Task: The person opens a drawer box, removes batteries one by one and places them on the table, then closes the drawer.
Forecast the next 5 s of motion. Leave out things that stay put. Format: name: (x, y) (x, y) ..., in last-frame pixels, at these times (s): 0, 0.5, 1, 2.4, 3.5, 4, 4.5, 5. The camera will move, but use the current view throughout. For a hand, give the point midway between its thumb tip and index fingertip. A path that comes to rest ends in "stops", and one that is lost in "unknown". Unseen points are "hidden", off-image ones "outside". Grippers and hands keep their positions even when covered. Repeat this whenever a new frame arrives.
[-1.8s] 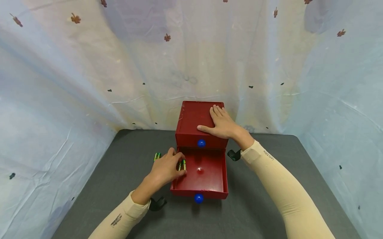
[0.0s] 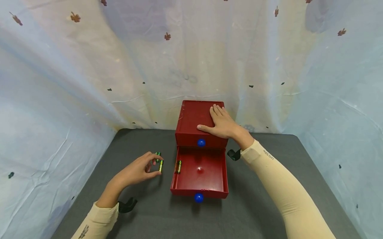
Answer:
green and yellow battery: (161, 166) (154, 168) (151, 170) stops
left hand: (159, 169) (152, 171) (149, 172) (150, 172) (156, 165) (164, 161) (173, 162) (179, 165)

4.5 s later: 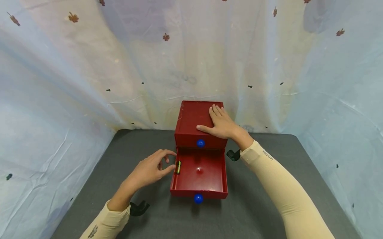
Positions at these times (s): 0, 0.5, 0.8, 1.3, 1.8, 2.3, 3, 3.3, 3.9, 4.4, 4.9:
left hand: (172, 163) (178, 165) (180, 166) (181, 167) (180, 169) (179, 168) (177, 168) (177, 167) (180, 167) (180, 165) (177, 163)

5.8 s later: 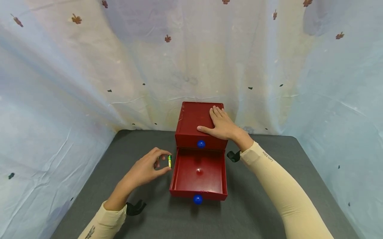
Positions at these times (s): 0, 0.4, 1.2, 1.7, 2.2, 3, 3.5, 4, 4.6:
green and yellow battery: (169, 161) (166, 165) (160, 169) (156, 171) stops
left hand: (168, 164) (163, 167) (157, 171) (154, 172) (153, 173) (153, 174) (153, 174) (154, 170) (160, 167)

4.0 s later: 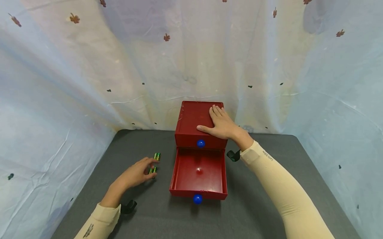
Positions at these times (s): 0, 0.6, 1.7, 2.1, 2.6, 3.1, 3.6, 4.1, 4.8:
left hand: (155, 169) (161, 167) (177, 178) (184, 186) (189, 194) (191, 202) (190, 208) (191, 210) (193, 204)

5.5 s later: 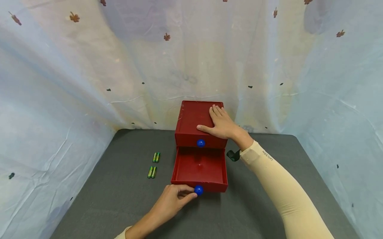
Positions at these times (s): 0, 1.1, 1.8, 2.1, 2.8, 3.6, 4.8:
red drawer with blue knob: (200, 169) (200, 164) (200, 162) (201, 161) (201, 158) (200, 154) (200, 153)
left hand: (195, 196) (197, 183) (197, 177) (197, 174) (197, 167) (197, 160) (196, 164)

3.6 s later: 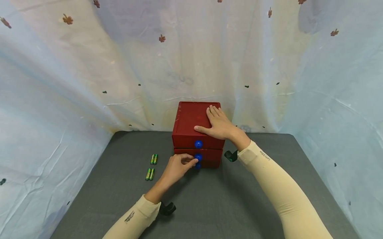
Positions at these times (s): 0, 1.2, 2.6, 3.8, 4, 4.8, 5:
left hand: (195, 161) (194, 165) (195, 169) stops

